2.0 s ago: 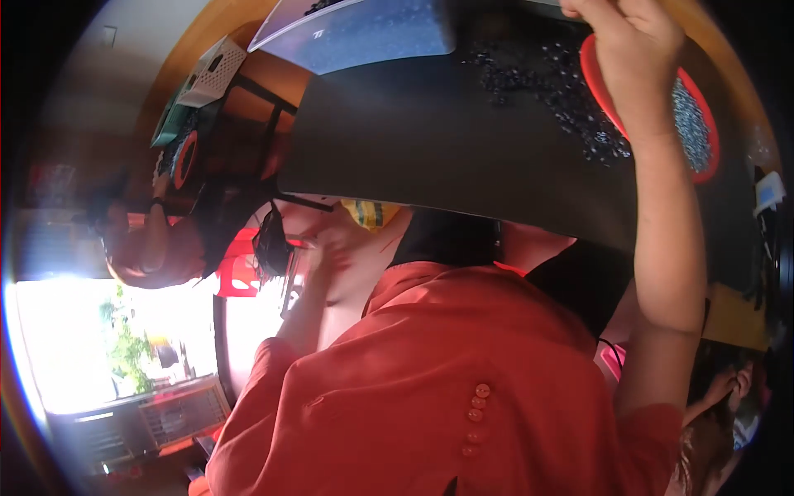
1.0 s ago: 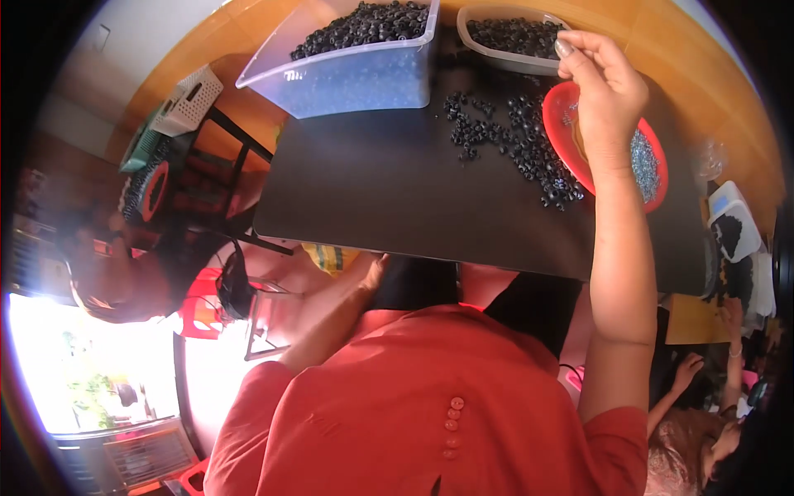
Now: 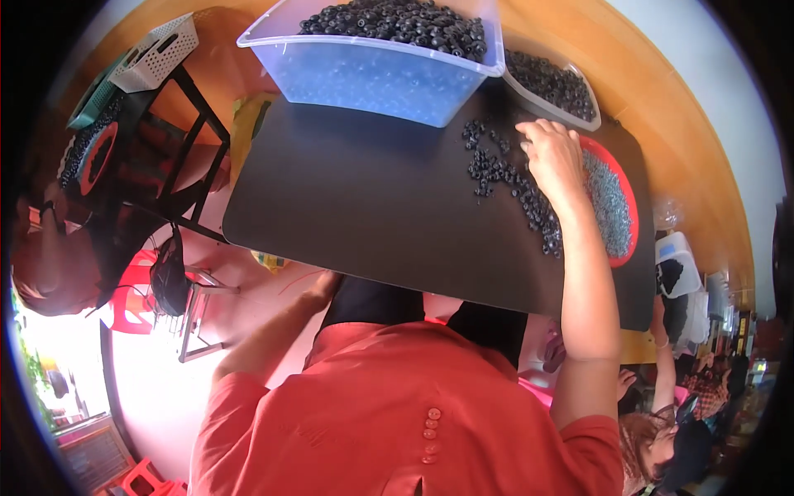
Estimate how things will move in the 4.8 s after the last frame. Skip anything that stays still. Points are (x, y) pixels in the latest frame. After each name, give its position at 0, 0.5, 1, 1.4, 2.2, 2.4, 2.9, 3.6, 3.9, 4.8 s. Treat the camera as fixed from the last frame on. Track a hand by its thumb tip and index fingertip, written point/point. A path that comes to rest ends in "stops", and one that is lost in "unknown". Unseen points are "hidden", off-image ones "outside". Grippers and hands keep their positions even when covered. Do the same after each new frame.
black plastic cap: hidden hidden hidden (517, 147) (534, 132) (527, 130) (532, 135) (526, 133) (515, 140) (516, 145)
left hand: (321, 258)/(331, 268) (303, 234)/(321, 239) (390, 328)/(392, 323) (517, 167)/(514, 144) (538, 144)/(531, 131) (519, 123)/(531, 135) (520, 125)/(532, 143) (511, 128)/(522, 141) (501, 138)/(514, 148) (499, 135)/(511, 151)
right hand: (527, 145)/(520, 129) (522, 141)/(515, 128) (556, 129)/(543, 109) (569, 133)/(552, 105) (560, 138)/(547, 114) (555, 137)/(550, 118) (539, 146)/(541, 130) (539, 135)/(537, 130) (532, 141)/(529, 133) (524, 149)/(520, 134)

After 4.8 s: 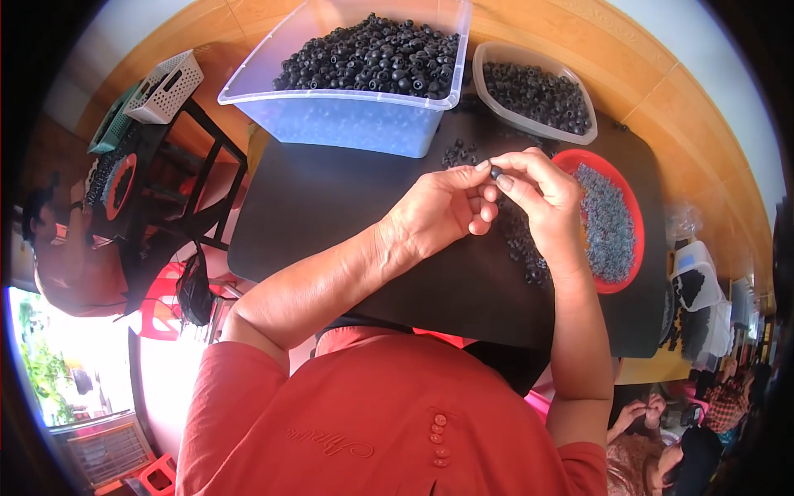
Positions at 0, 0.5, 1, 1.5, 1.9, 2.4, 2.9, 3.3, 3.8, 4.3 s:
black plastic cap: (495, 172) (496, 167) (488, 170) (499, 179) (503, 181) (505, 189) (505, 193) (512, 192) stops
tiny silver metal part: hidden hidden hidden hidden hidden hidden hidden (544, 201) (520, 195) hidden
left hand: (479, 163)/(490, 179) (482, 162)/(493, 177) (477, 164)/(487, 179) (492, 169)/(492, 184) (492, 174)/(496, 183) (496, 186)/(498, 185) (496, 185)/(496, 192) (499, 187)/(508, 191) (505, 192)/(508, 192) (499, 188)/(506, 194)
right hand: (503, 176)/(498, 161) (505, 170)/(498, 159) (502, 177)/(500, 164) (586, 247)/(588, 236) (573, 207)/(574, 196) (575, 214)/(575, 198) (577, 212)/(578, 206) (553, 206)/(557, 201) (527, 198)/(533, 194) (524, 193)/(528, 183)

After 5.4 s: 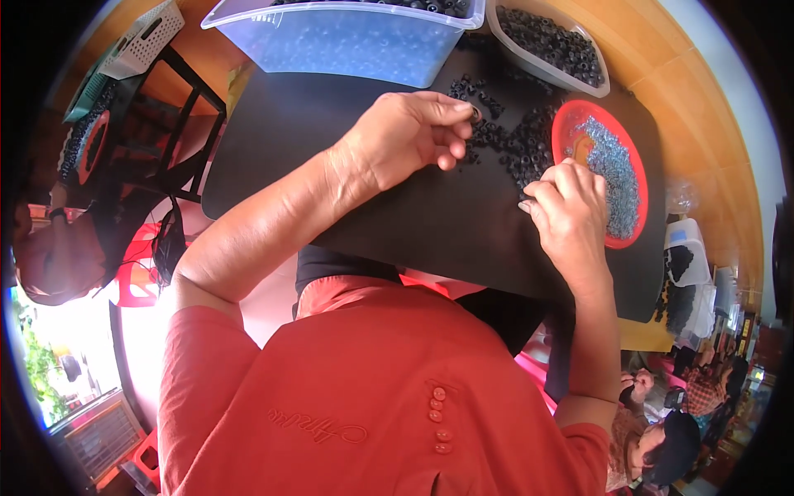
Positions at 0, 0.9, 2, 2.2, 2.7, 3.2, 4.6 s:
black plastic cap: (475, 114) (484, 155) (479, 158) (481, 159) (483, 161) (482, 161) (475, 160)
small black plastic insert: (525, 198) (486, 152) (498, 157) (491, 159) (488, 163) (487, 161) (480, 158)
left hand: (462, 105)/(472, 118) (470, 155)/(480, 160) (466, 154)/(476, 156) (467, 155)/(478, 156) (469, 157)/(480, 156) (467, 156)/(479, 154) (465, 158)/(473, 160)
right hand: (532, 203)/(536, 194) (493, 158)/(494, 146) (499, 167)/(504, 151) (495, 171)/(499, 154) (494, 171)/(495, 158) (495, 171)/(497, 157) (488, 161)/(492, 152)

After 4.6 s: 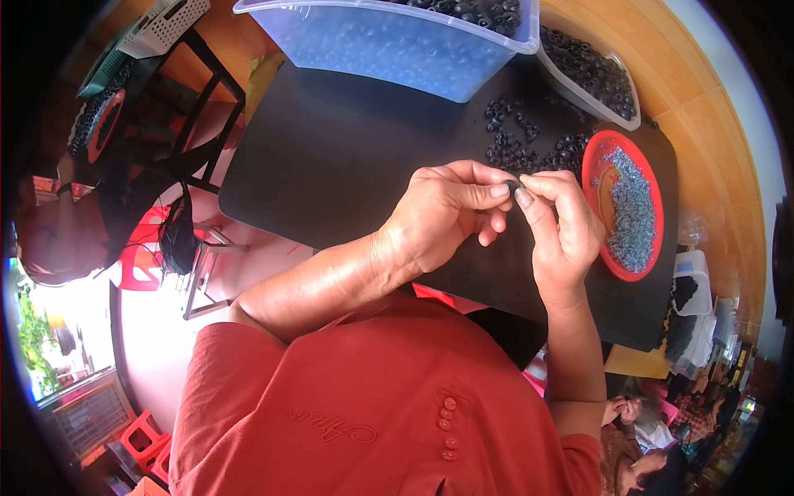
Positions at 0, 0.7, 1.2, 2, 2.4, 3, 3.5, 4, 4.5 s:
black plastic cap: (512, 187) (522, 188) (520, 196) (559, 187) (569, 197) (550, 169) (536, 150) (538, 149) (549, 152)
left hand: (502, 184)/(509, 186) (502, 184)/(512, 181) (495, 165)/(511, 188) (519, 165)/(520, 188) (527, 185)/(521, 196) (528, 197)/(527, 193) (524, 204)/(523, 198) (526, 206)/(524, 202) (534, 212)/(530, 209)
right hand: (525, 189)/(530, 182) (514, 197)/(531, 179) (519, 195)/(532, 189) (548, 191)/(560, 174) (556, 197)/(564, 185) (531, 146)/(546, 134) (523, 149)/(541, 142) (522, 153)/(540, 144) (534, 154)/(551, 147)

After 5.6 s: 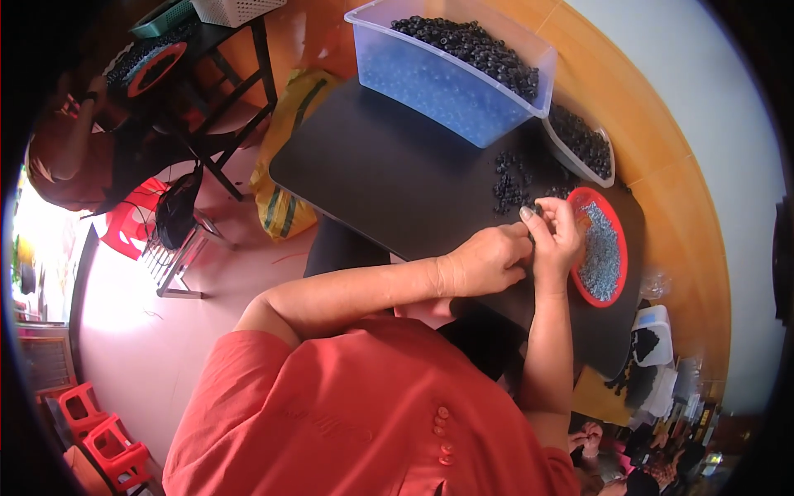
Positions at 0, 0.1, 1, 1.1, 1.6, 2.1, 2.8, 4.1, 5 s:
handful of black plastic rings: hidden hidden hidden hidden hidden hidden hidden (503, 162) (515, 187)
left hand: (521, 274)/(521, 262) (521, 275)/(521, 262) (513, 283)/(520, 271) (513, 284)/(519, 273) (515, 285)/(521, 273) (511, 283)/(519, 272) (513, 282)/(520, 271) (484, 224)/(487, 209) (474, 179)/(481, 163)
right hand: (526, 210)/(539, 205) (527, 211)/(540, 205) (528, 133)/(529, 114) (526, 131)/(525, 114) (542, 154)/(549, 137) (508, 117)/(513, 112) (513, 118)/(513, 110) (501, 163)/(503, 150) (555, 201)/(554, 185)

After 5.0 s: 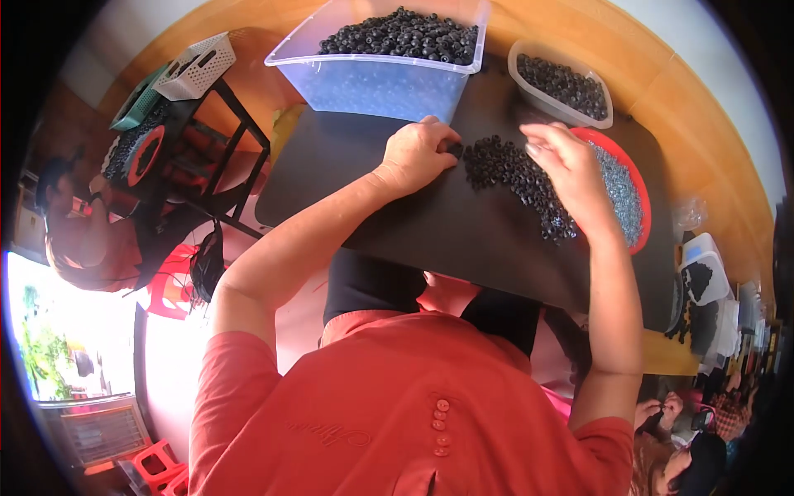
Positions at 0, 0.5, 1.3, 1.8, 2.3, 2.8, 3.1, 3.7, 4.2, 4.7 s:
black plastic cap: (455, 150) (455, 159) (474, 146) (492, 149) (482, 154) (475, 158) (475, 152) (475, 155) (472, 159) (469, 158)
small black plastic insert: hidden (544, 233) (497, 146) (496, 150) (486, 155) hidden hidden hidden (476, 160) (473, 159)
left hand: (450, 160)/(452, 142) (452, 168)/(448, 152) (461, 137)/(471, 148) (477, 140)/(484, 153) (472, 149)/(474, 159) (468, 153)/(465, 161) (463, 149)/(463, 158) (462, 151)/(462, 158) (467, 158)/(466, 159) (465, 159)/(463, 151)
right hand: (532, 154)/(527, 137) (549, 238)/(551, 229) (501, 154)/(497, 134) (499, 157)/(497, 144) (499, 157)/(493, 149) (500, 163)/(495, 153) (494, 159)/(487, 147) (490, 161)/(488, 153) stops

